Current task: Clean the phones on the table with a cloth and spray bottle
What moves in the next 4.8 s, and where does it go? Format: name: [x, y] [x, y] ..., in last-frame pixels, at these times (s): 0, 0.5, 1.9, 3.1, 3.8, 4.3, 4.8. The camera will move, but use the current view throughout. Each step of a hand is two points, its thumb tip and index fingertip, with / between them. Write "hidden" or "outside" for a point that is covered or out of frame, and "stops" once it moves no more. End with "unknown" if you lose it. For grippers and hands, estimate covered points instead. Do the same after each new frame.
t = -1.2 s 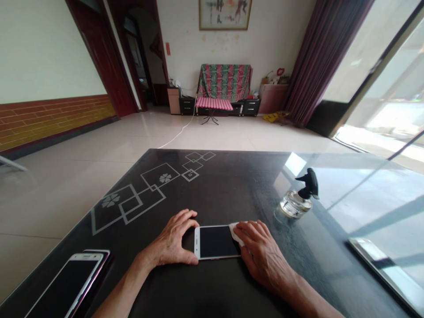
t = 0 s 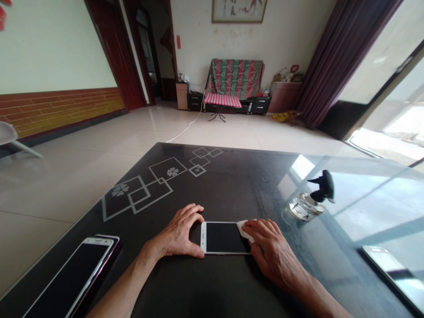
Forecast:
white wiping cloth: [244, 230] [210, 232] [206, 250] [214, 255] [258, 250] [254, 236] [256, 242]
left hand: [200, 258]/[203, 224] [200, 258]/[204, 223] [192, 236]/[204, 225] [190, 235]/[204, 225] [199, 255]/[206, 223] stops
right hand: [254, 240]/[241, 229] [215, 239]/[204, 233] [217, 258]/[199, 250] [225, 273]/[208, 260] [271, 266]/[250, 249] [264, 244]/[250, 235] [266, 253]/[253, 243]

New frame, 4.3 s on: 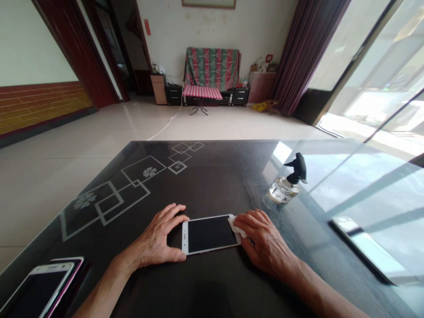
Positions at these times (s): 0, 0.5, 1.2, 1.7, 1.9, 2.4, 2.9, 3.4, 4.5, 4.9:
white wiping cloth: [237, 227] [238, 233] [233, 220] [224, 223] [212, 226] [190, 230] [231, 223] [248, 238] [243, 244] [241, 236]
right hand: [246, 234]/[232, 226] [248, 243]/[235, 235] [236, 221]/[227, 219] [230, 226]/[219, 221] [218, 229]/[207, 224] [194, 232]/[185, 229] [239, 224]/[226, 222] [253, 235]/[240, 236] [253, 247]/[237, 244] [249, 239]/[233, 233]

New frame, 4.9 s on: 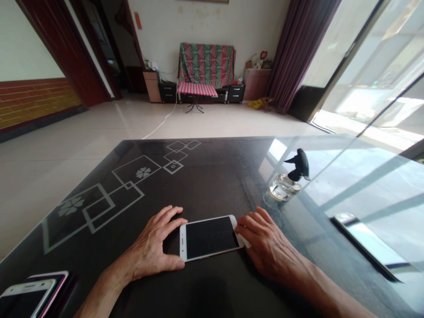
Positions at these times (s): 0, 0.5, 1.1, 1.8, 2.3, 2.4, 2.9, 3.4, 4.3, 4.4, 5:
white smartphone: [210, 238] [211, 238] [209, 237] [210, 237] [216, 238] [220, 242] [220, 245] [217, 245] [223, 243] [223, 243] [218, 241]
white wiping cloth: [242, 238] [243, 235] [240, 237] [235, 230] [235, 229] [241, 234] [247, 240] [246, 252] [236, 282] [225, 282] [242, 277]
left hand: [181, 261]/[186, 223] [182, 261]/[186, 223] [181, 261]/[186, 224] [182, 263]/[186, 223] [186, 268]/[192, 224] [191, 273]/[196, 227] [195, 273]/[196, 230] [192, 268]/[196, 230] [196, 278]/[197, 231] [194, 277]/[197, 231] [190, 267]/[194, 228]
right hand: [252, 242]/[235, 236] [249, 235]/[236, 232] [249, 240]/[233, 235] [244, 230]/[229, 224] [243, 230]/[229, 226] [251, 237]/[235, 229] [250, 241]/[240, 235] [247, 252]/[243, 254] [248, 294]/[224, 283] [237, 296]/[215, 289] [253, 293]/[233, 278]

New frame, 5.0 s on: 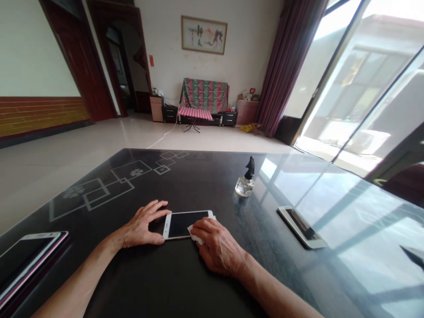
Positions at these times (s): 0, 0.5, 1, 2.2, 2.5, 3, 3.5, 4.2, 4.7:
white smartphone: [187, 223] [187, 224] [186, 224] [195, 223] [196, 224] [192, 225] [190, 225] [195, 225] [195, 224]
white wiping cloth: [195, 234] [206, 225] [207, 224] [182, 225] [175, 227] [200, 222] [198, 221] [175, 225] [172, 220]
left hand: [161, 239]/[170, 213] [160, 237]/[169, 212] [163, 238]/[169, 212] [166, 242]/[173, 216] stops
right hand: [200, 244]/[189, 234] [211, 230]/[202, 227] [210, 230]/[202, 226] [187, 234]/[175, 225] [181, 235]/[168, 226] [208, 228]/[195, 222] [204, 226]/[192, 220] [181, 230]/[167, 226] [177, 224]/[166, 222]

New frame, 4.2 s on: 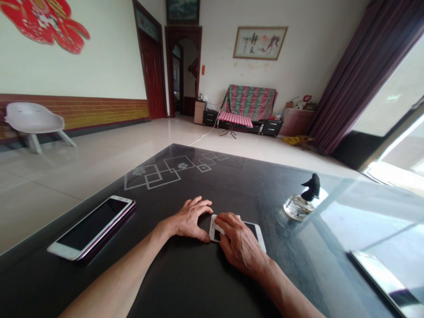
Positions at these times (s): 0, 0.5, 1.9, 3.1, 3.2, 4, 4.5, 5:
white wiping cloth: [219, 226] [216, 220] [257, 260] [248, 241] [248, 241] [252, 239] [253, 237] [254, 234]
left hand: [208, 243]/[214, 215] [208, 243]/[214, 215] [208, 243]/[218, 215] [208, 244]/[216, 215] [208, 244]/[216, 214] [224, 251]/[230, 217] [224, 252]/[229, 219] [216, 240]/[228, 215]
right hand: [224, 233]/[211, 224] [221, 225]/[210, 220] [270, 279]/[247, 255] [257, 252]/[241, 238] [257, 252]/[242, 238] [260, 249]/[245, 239] [261, 248]/[246, 236] [262, 244]/[248, 232]

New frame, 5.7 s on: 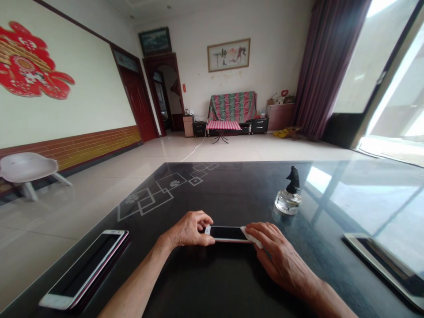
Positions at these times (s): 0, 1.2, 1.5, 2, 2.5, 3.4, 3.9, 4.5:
white smartphone: [229, 234] [227, 218] [228, 220] [228, 226] [227, 226] [230, 226] [231, 219] [239, 217]
white wiping cloth: [250, 236] [248, 217] [249, 219] [250, 226] [256, 226] [256, 228] [254, 217] [255, 215]
left hand: [212, 242]/[213, 227] [210, 211]/[206, 225] [210, 214]/[207, 225] [211, 243]/[215, 217] [212, 244]/[215, 216] [213, 229]/[214, 218] [213, 221]/[214, 218] [230, 215]/[229, 221]
right hand: [258, 244]/[243, 232] [252, 218]/[244, 215] [252, 220]/[244, 217] [257, 232]/[246, 222] [257, 233]/[251, 221] [260, 233]/[251, 223] [256, 219]/[249, 214] [256, 215]/[249, 212]

